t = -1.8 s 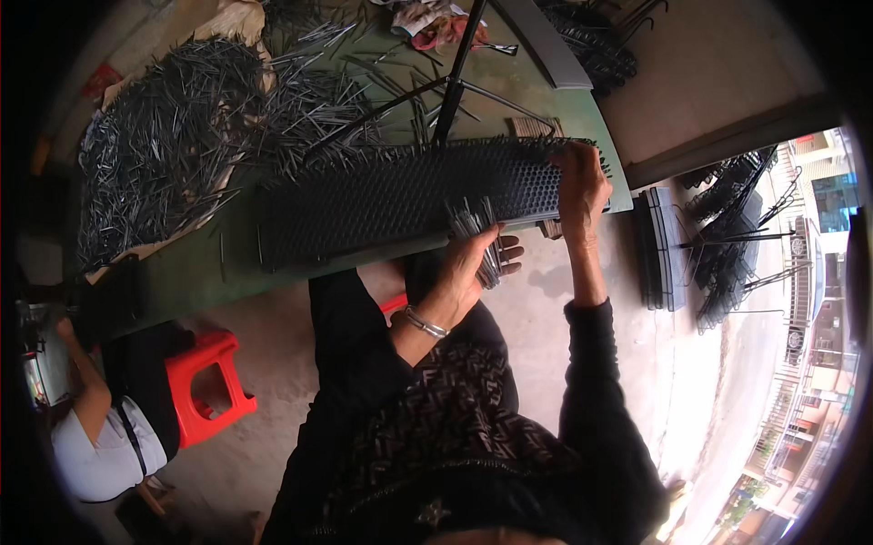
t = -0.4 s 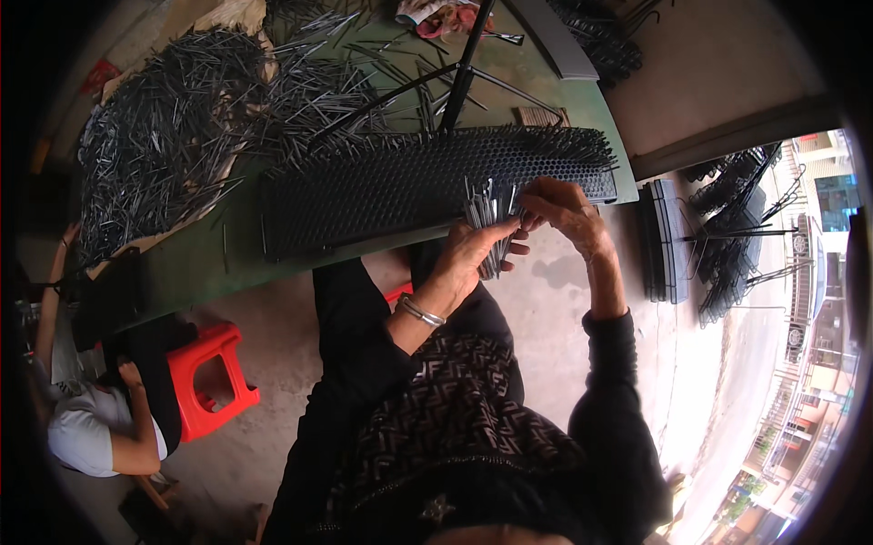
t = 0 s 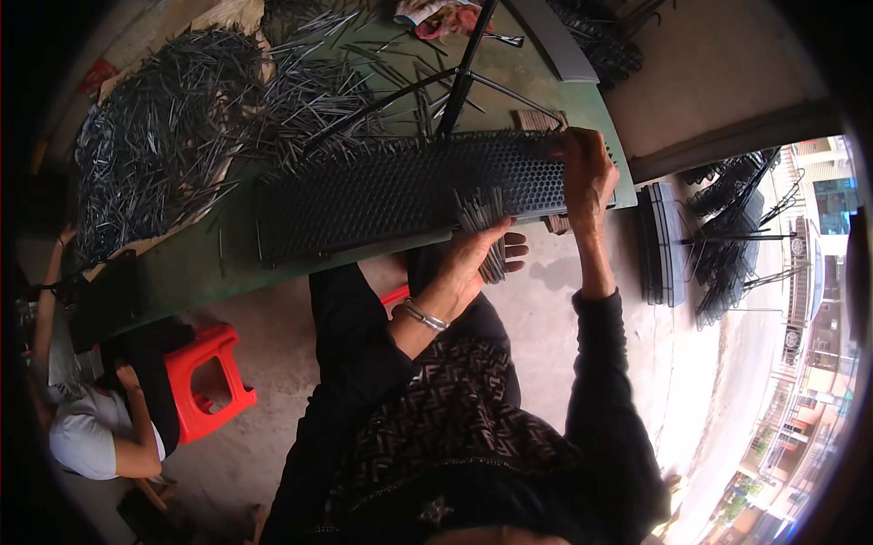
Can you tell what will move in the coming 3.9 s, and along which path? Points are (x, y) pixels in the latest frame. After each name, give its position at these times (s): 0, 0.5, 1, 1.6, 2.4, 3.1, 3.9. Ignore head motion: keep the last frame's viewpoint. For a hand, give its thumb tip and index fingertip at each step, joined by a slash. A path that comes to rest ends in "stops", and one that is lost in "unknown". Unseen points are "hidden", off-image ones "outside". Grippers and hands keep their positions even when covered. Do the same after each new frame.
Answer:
right hand: (573, 136)/(569, 136) (561, 134)/(563, 133) (560, 129)/(560, 126) (544, 136)/(540, 130) (520, 185)/(519, 187) (583, 150)/(582, 146) (553, 137)/(554, 133)

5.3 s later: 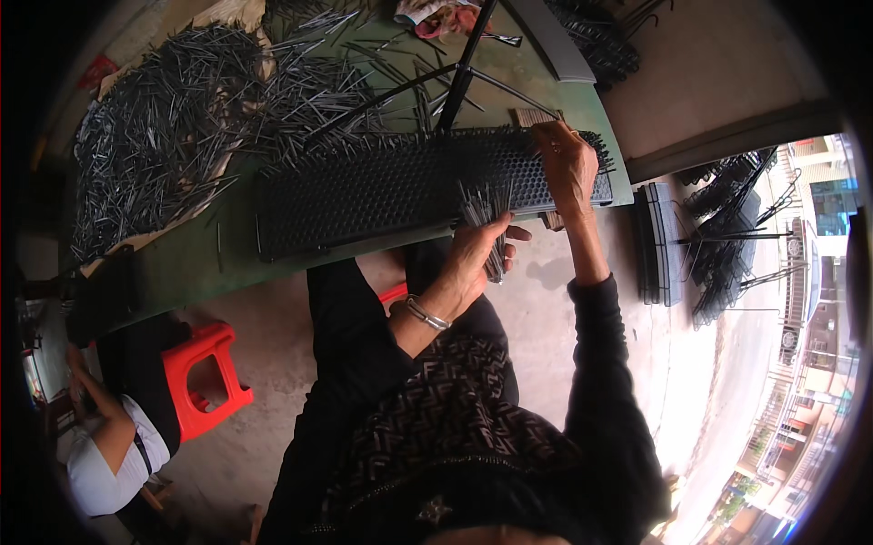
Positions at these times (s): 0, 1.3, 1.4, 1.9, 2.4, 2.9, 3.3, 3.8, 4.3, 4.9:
right hand: (541, 132)/(541, 128) (524, 198)/(519, 203) (536, 187)/(530, 190) (565, 136)/(560, 132) (561, 131)/(557, 129) (548, 131)/(544, 128) (545, 139)/(545, 132) (515, 184)/(507, 185) (562, 131)/(557, 131) (546, 117)/(543, 115)

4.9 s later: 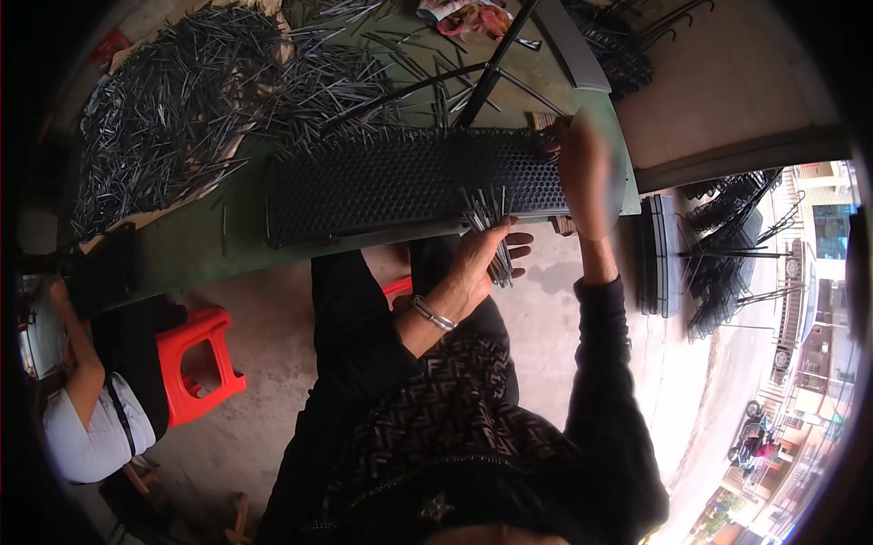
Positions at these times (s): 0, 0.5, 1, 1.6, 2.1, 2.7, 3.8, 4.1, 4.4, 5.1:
right hand: (564, 124)/(561, 122) (545, 130)/(545, 120) (524, 187)/(516, 190) (578, 146)/(572, 140) (554, 146)/(554, 134) (578, 166)/(574, 167) (529, 204)/(526, 209) (526, 200)/(523, 205) (558, 165)/(550, 167) (560, 128)/(559, 127)

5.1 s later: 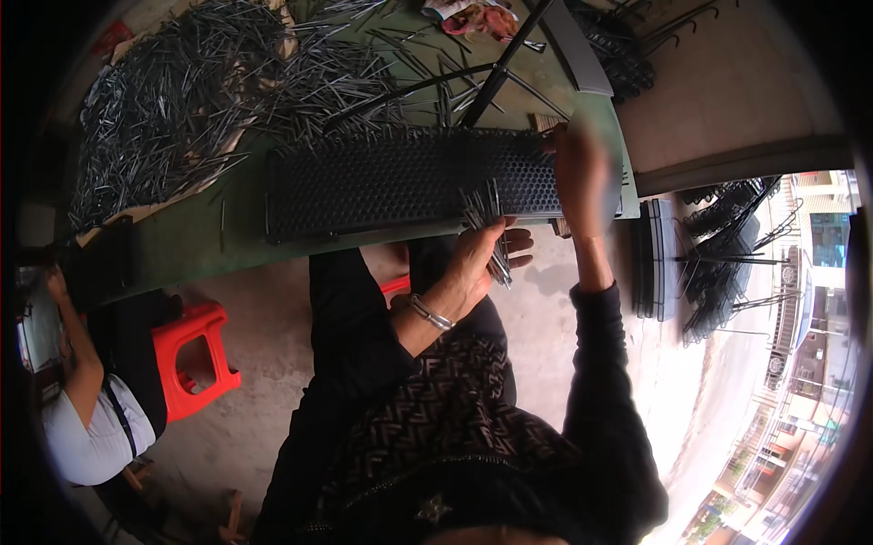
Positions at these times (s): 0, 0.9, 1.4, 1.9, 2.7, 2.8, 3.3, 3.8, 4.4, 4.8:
bundle of thin dark metal rods: (490, 233) (488, 233) (501, 234) (492, 236) (498, 223) (494, 223) (493, 199) (491, 228) (483, 233) (484, 232)
left hand: (504, 217)/(516, 222) (506, 215)/(518, 217) (524, 225)/(534, 226) (515, 218)/(525, 226) (512, 204)/(527, 209) (509, 200)/(525, 204) (518, 191)/(528, 193) (521, 224)/(526, 220) (502, 224)/(509, 228) (501, 225)/(511, 229)
right hand: (562, 130)/(562, 129) (541, 132)/(546, 126) (528, 189)/(521, 188) (579, 145)/(573, 146) (551, 152)/(550, 146) (560, 154)/(552, 148) (556, 195)/(534, 174) (530, 207)/(526, 207) (558, 133)/(555, 130) (549, 130)/(547, 131)

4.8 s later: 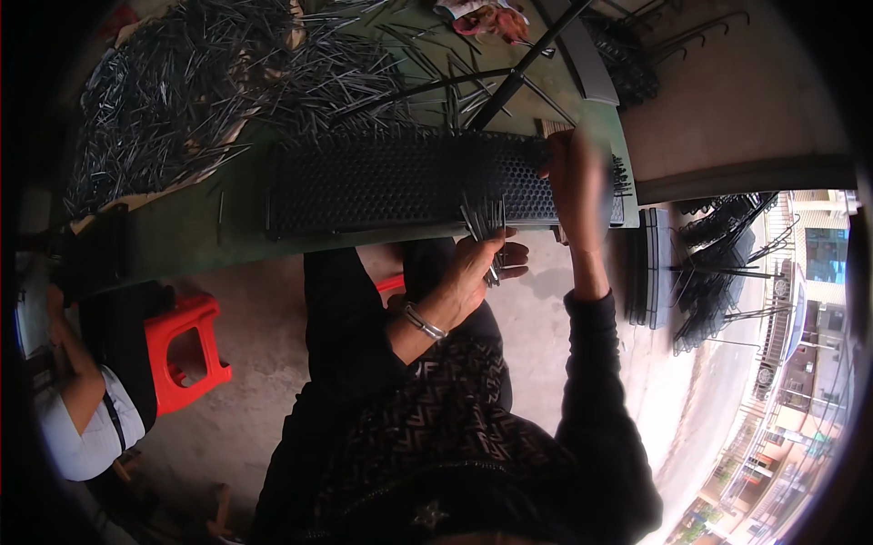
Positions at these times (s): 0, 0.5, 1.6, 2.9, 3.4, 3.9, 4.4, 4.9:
right hand: (557, 138)/(555, 138) (542, 126)/(545, 124) (528, 127)/(540, 129) (527, 194)/(523, 199) (579, 152)/(576, 152) (571, 150)/(567, 152) (533, 179)/(531, 183) (565, 191)/(561, 190)

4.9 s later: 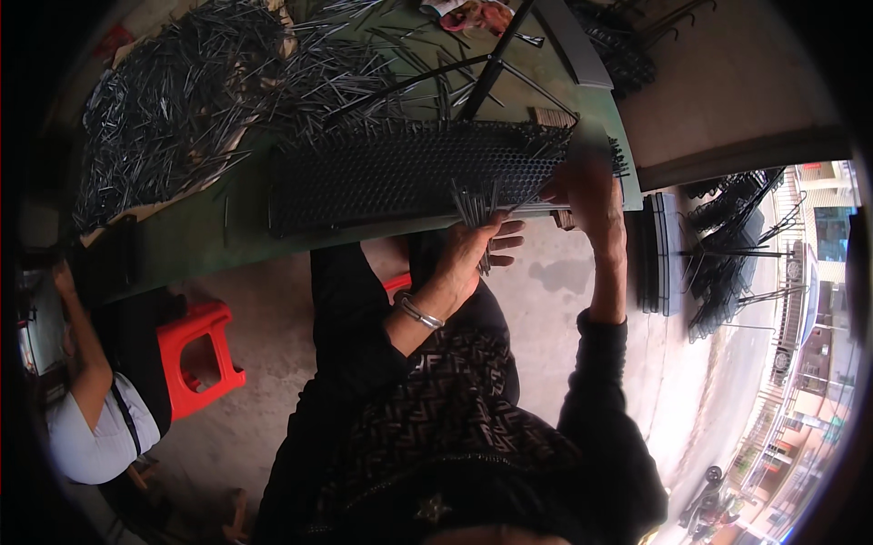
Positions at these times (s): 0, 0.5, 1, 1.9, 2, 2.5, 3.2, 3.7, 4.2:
right hand: (559, 174)/(555, 174) (570, 146)/(568, 145) (549, 137)/(548, 133) (534, 176)/(529, 180) (557, 149)/(551, 152) (542, 120)/(542, 118) (509, 179)/(504, 181) (515, 193)/(514, 197) (557, 137)/(556, 131)

